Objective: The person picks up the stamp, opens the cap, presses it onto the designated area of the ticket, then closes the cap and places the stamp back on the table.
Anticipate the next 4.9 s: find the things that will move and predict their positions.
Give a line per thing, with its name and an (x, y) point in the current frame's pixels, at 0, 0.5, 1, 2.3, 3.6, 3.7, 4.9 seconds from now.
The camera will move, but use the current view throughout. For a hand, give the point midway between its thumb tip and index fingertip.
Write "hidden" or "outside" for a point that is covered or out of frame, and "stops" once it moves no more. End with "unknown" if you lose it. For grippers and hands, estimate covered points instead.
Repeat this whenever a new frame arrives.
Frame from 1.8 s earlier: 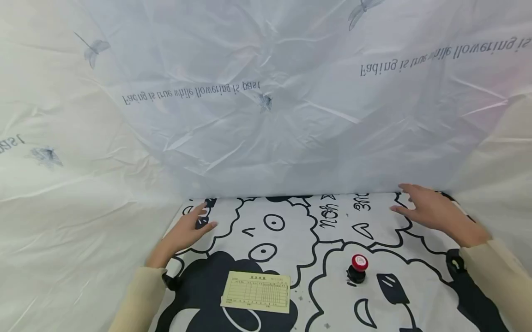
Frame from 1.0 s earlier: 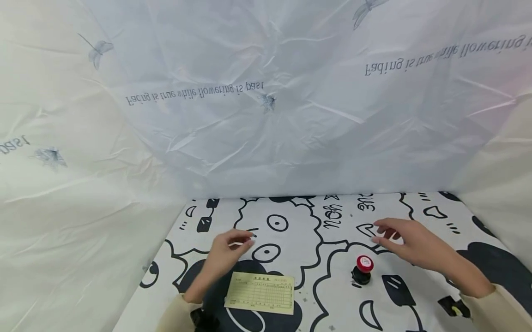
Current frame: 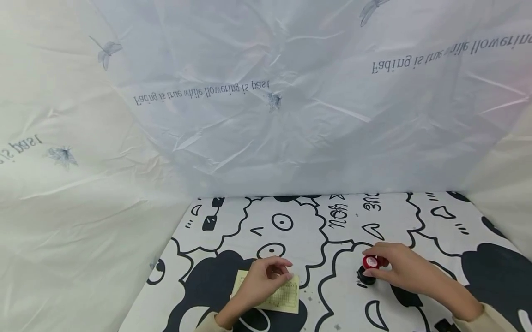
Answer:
red and black stamp: (369, 267) (361, 266) (345, 268) (340, 271) (363, 243) (365, 241) (366, 225)
black round stamp cap: (365, 280) (348, 272) (329, 273) (321, 270) (333, 294) (336, 296) (355, 306)
left hand: (295, 274) (308, 277) (318, 273) (326, 274) (342, 299) (345, 301) (367, 313)
right hand: (367, 270) (364, 267) (355, 268) (352, 272) (379, 244) (381, 242) (380, 225)

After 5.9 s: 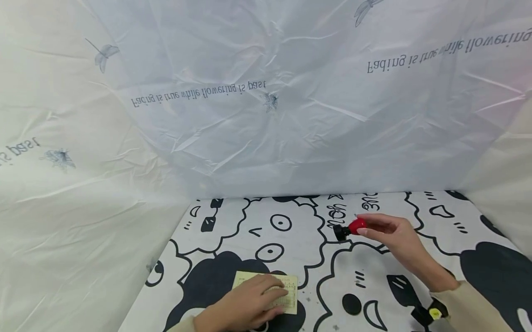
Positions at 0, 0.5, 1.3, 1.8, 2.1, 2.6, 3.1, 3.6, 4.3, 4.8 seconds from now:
red and black stamp: (350, 230) (336, 241) (313, 267) (294, 279) (287, 285) (285, 290) (283, 293) stops
left hand: (288, 307) (246, 313) (230, 327) (229, 327) (230, 328) (230, 328) (230, 328) (230, 328) (229, 329) (231, 325)
right hand: (363, 224) (346, 233) (315, 262) (292, 279) (283, 286) (282, 294) (279, 298) stops

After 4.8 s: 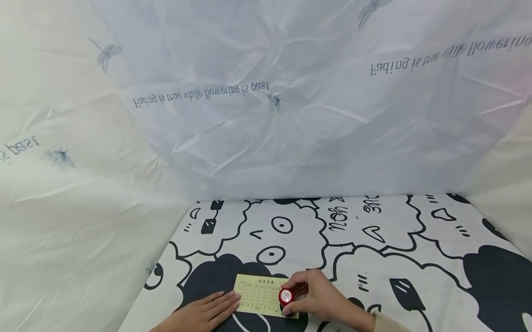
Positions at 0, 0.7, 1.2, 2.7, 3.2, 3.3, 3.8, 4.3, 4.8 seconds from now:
red and black stamp: (286, 298) (286, 298) (287, 298) (300, 266) (306, 264) (307, 262) (308, 262) (305, 264) (302, 270)
yellow paper ticket: (265, 295) (265, 295) (265, 295) (266, 296) (259, 286) (258, 280) (271, 250) (275, 243) (276, 242)
left hand: (232, 329) (232, 331) outside (236, 296) (230, 280) (230, 272) (246, 246) (251, 241) (250, 262)
right hand: (282, 303) (283, 309) (284, 312) (297, 267) (303, 262) (305, 261) (306, 260) (303, 263) (298, 270)

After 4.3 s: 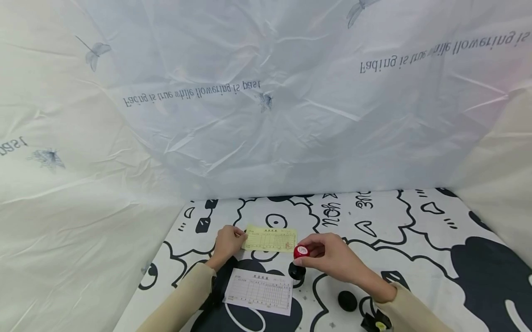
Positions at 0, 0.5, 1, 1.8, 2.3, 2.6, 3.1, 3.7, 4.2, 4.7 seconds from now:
red and black stamp: (299, 260) (296, 266) (288, 274) (280, 291) (279, 293) (279, 294) (279, 295) (278, 295) (276, 290) (279, 282)
left hand: (246, 238) (245, 259) (233, 315) (229, 324) (229, 324) (230, 325) (229, 324) (230, 325) (233, 298) (230, 296)
right hand: (297, 259) (293, 266) (284, 276) (276, 298) (275, 301) (275, 303) (274, 307) (274, 307) (270, 297) (273, 286)

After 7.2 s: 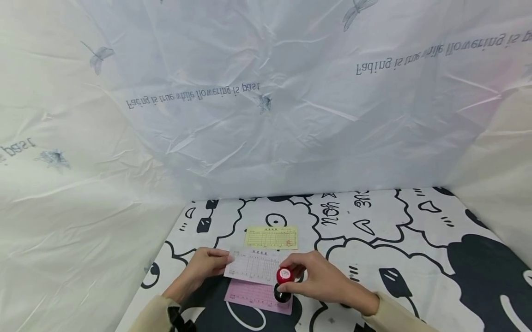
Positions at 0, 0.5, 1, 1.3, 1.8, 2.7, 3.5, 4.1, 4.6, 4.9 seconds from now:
white paper ticket: (257, 266) (265, 243) (269, 235) stops
left hand: (233, 261) (241, 239) (246, 234) (249, 235) (248, 236) (241, 242) (240, 301) (232, 322) (230, 327) (230, 327)
right hand: (279, 286) (280, 288) (279, 288) (280, 288) (281, 289) (279, 289) (277, 290) (279, 291) (278, 295) (277, 299)

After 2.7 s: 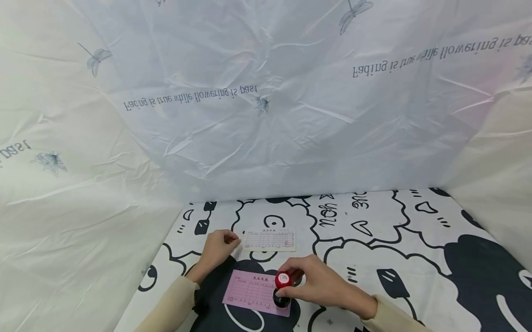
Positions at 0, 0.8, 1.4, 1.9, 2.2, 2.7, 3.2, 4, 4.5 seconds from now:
left hand: (239, 244) (238, 303) (231, 324) (228, 330) stops
right hand: (277, 290) (275, 292) (278, 292) (277, 296) (275, 300) (274, 303) (274, 303) stops

